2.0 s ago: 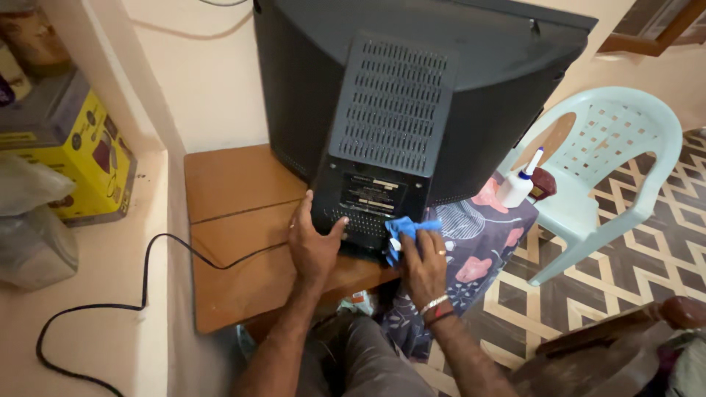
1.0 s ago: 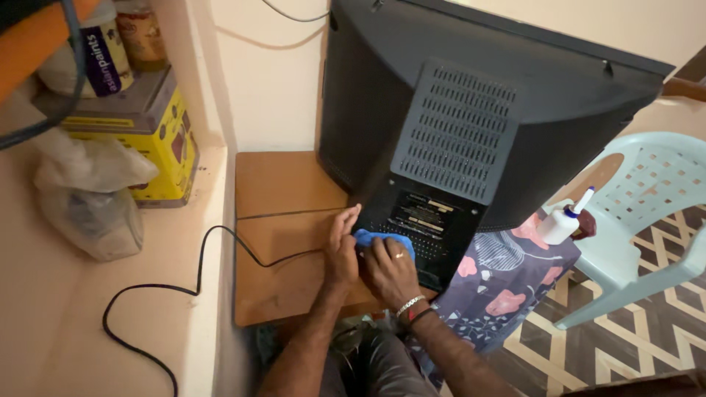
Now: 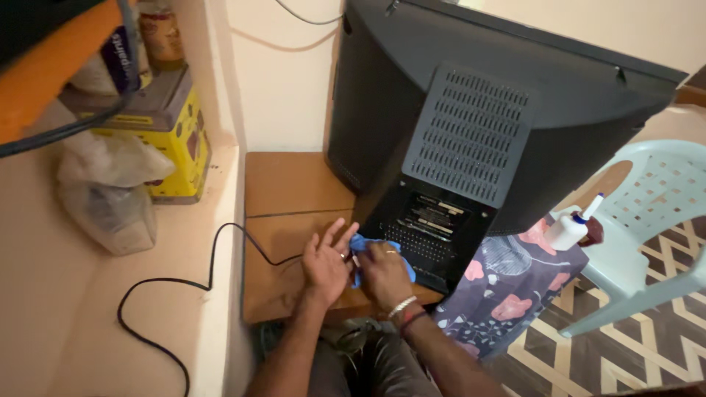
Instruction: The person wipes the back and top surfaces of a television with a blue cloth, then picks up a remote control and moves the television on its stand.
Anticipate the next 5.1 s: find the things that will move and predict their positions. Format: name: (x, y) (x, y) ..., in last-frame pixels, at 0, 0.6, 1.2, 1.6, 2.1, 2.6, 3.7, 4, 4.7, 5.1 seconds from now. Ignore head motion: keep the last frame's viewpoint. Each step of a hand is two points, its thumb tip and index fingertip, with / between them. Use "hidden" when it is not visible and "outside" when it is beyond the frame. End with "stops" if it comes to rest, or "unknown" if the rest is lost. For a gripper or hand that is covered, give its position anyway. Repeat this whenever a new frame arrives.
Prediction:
blue cloth: (381, 256) (418, 295) (429, 299) (445, 292) (464, 310) (348, 208) (337, 231) (362, 173) (349, 263) (369, 269)
left hand: (316, 233)/(341, 219) (396, 278)/(397, 248) (421, 242)/(396, 245) (482, 338)/(479, 310) (400, 274)/(425, 274) (359, 235)/(355, 217) (343, 229)/(344, 215) (364, 178)/(371, 162) (361, 266)/(356, 259) (384, 287)/(373, 263)
right hand: (365, 270)/(358, 249) (474, 264)/(445, 261) (459, 314)/(451, 297) (468, 297)/(455, 295) (492, 290)/(475, 276) (496, 198)/(507, 182) (439, 165)/(447, 138) stops

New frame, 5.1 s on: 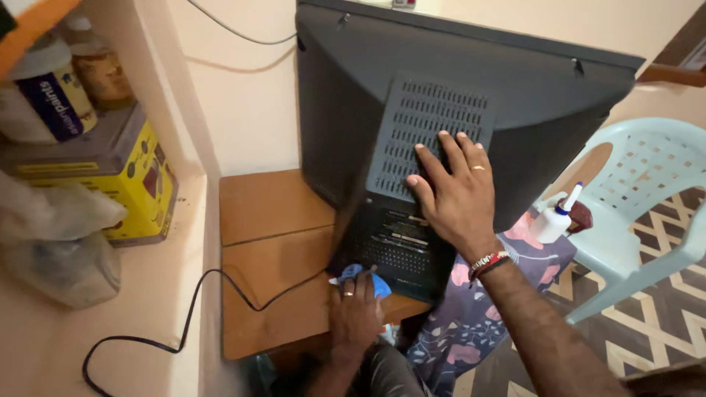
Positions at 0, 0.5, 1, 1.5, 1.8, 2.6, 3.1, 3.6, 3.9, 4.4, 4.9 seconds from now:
blue cloth: (363, 281) (373, 280) (387, 289) (416, 293) (373, 300) (415, 295) (428, 298) (362, 298) (338, 255) (353, 279) (355, 281)
left hand: (379, 299)/(366, 275) (383, 296)/(381, 286) (397, 304)/(399, 288) (431, 307)/(428, 295) (371, 289)/(366, 279) (423, 317)/(423, 310) (433, 318)/(432, 309) (353, 294)/(357, 283) (347, 269)/(340, 254) (351, 259)/(331, 246) (350, 257)/(334, 242)

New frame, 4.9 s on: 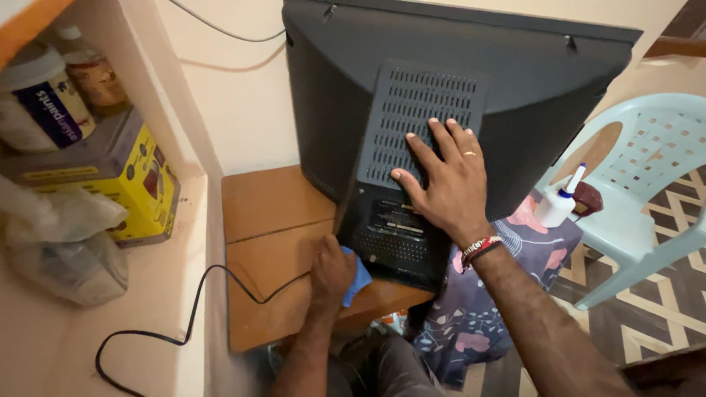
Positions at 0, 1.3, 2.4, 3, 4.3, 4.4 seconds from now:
blue cloth: (354, 276) (361, 266) (378, 284) (414, 296) (437, 315) (435, 321)
left hand: (349, 252)/(332, 239) (378, 285)/(351, 253) (361, 296)/(359, 271) (403, 318)/(398, 287) (432, 323)/(421, 270) (431, 323)/(421, 269)
right hand: (396, 172)/(413, 135) (395, 171)/(410, 137) (397, 174)/(413, 139) (400, 175)/(414, 140) (448, 300)/(442, 280) (455, 304)/(446, 288)

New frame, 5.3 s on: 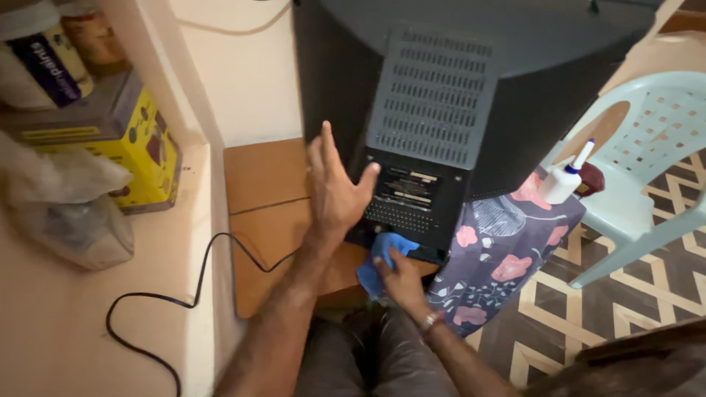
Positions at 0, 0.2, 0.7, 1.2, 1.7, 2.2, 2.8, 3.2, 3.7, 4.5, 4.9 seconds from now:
blue cloth: (384, 262) (365, 258) (369, 245) (390, 259) (360, 254) (427, 255) (433, 261) (415, 253) (421, 259) (471, 312) (435, 277)
left hand: (373, 170)/(331, 129) (362, 213)/(335, 175) (361, 224)/(334, 204) (353, 218)/(336, 204) (352, 219)/(337, 206) (351, 218)/(336, 205) (349, 221)/(334, 208) (350, 220)/(335, 206) (350, 219)/(337, 207) (353, 224)/(341, 211) (354, 224)/(342, 211)
right hand: (378, 260)/(383, 254) (360, 249)/(367, 229) (351, 255)/(359, 233) (388, 257)/(398, 250) (363, 249)/(369, 245) (417, 268)/(424, 258) (413, 270)/(415, 259) (403, 268)/(403, 251) (397, 257)/(400, 259) (492, 304)/(487, 303) (437, 269)/(434, 282)

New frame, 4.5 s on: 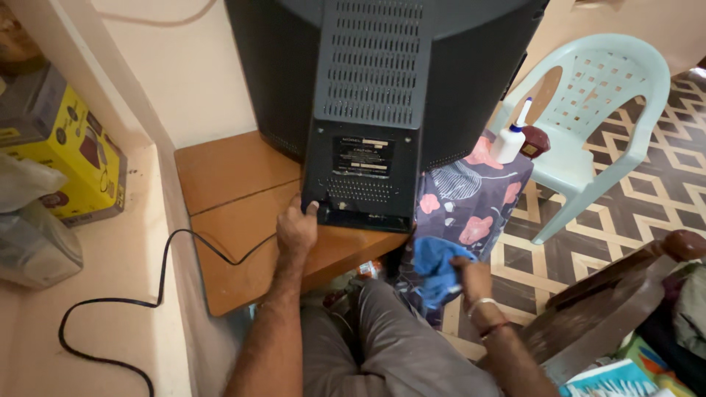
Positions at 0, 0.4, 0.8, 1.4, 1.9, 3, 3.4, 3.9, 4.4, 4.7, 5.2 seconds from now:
blue cloth: (439, 268) (400, 240) (369, 229) (394, 235) (351, 224) (373, 244) (392, 237) (359, 229) (399, 235) (403, 240) (390, 232)
right hand: (455, 257)/(451, 257) (401, 232)/(401, 245) (346, 231)/(353, 227) (364, 232)/(381, 215) (324, 231)/(328, 229) (370, 257)/(372, 232) (383, 239)/(398, 217) (344, 239)/(351, 211) (395, 250)/(398, 235) (398, 257)/(404, 233) (378, 253)/(393, 239)

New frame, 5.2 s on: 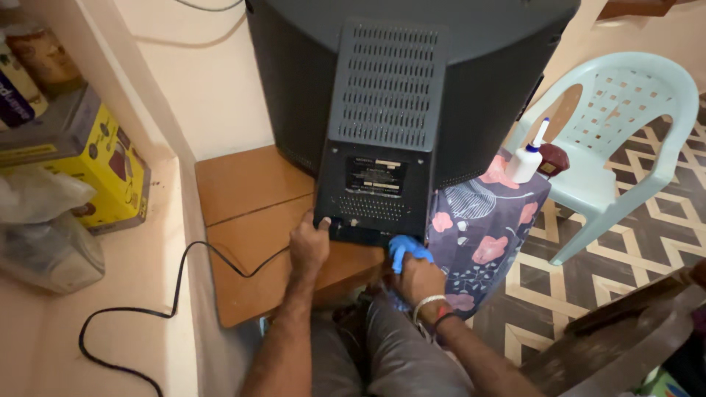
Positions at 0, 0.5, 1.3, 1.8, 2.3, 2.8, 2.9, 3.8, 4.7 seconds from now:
blue cloth: (406, 253) (401, 296) (404, 238) (425, 231) (431, 211) (358, 213) (385, 212) (443, 223) (420, 208)
left hand: (328, 218)/(316, 210) (328, 216)/(315, 205) (325, 216)/(311, 205) (328, 217)/(314, 208) (326, 219)/(313, 209) (325, 217)/(314, 207) (326, 216)/(311, 206) (336, 219)/(315, 178) (349, 192)/(315, 183)
right hand: (393, 274)/(409, 260) (398, 287)/(415, 292) (400, 258)/(404, 246) (424, 254)/(417, 235) (397, 229)/(394, 202) (339, 228)/(327, 216) (383, 231)/(359, 228) (434, 181)/(437, 184) (420, 229)/(401, 204)

